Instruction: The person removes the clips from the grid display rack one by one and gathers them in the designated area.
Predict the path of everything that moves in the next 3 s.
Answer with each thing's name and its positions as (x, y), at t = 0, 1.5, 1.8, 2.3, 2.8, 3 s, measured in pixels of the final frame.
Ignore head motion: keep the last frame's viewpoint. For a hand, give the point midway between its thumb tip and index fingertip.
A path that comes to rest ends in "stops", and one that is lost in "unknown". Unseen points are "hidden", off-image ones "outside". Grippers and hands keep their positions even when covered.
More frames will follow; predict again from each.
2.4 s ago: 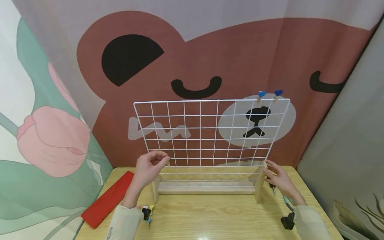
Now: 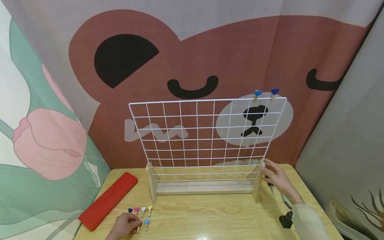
left hand: (142, 224) (141, 189) (152, 170) (177, 145) (199, 124) (210, 114)

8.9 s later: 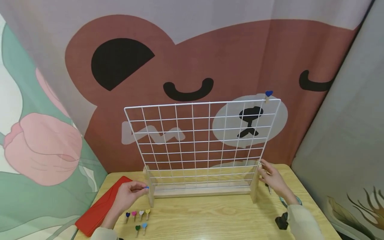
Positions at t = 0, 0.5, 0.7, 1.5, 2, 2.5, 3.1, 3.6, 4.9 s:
blue heart wooden clip: (146, 189) (134, 210) (132, 217) (130, 230) stops
left hand: (149, 190) (137, 208) (134, 215) (133, 228) (133, 227) (130, 205) (159, 161) (191, 138) (253, 101)

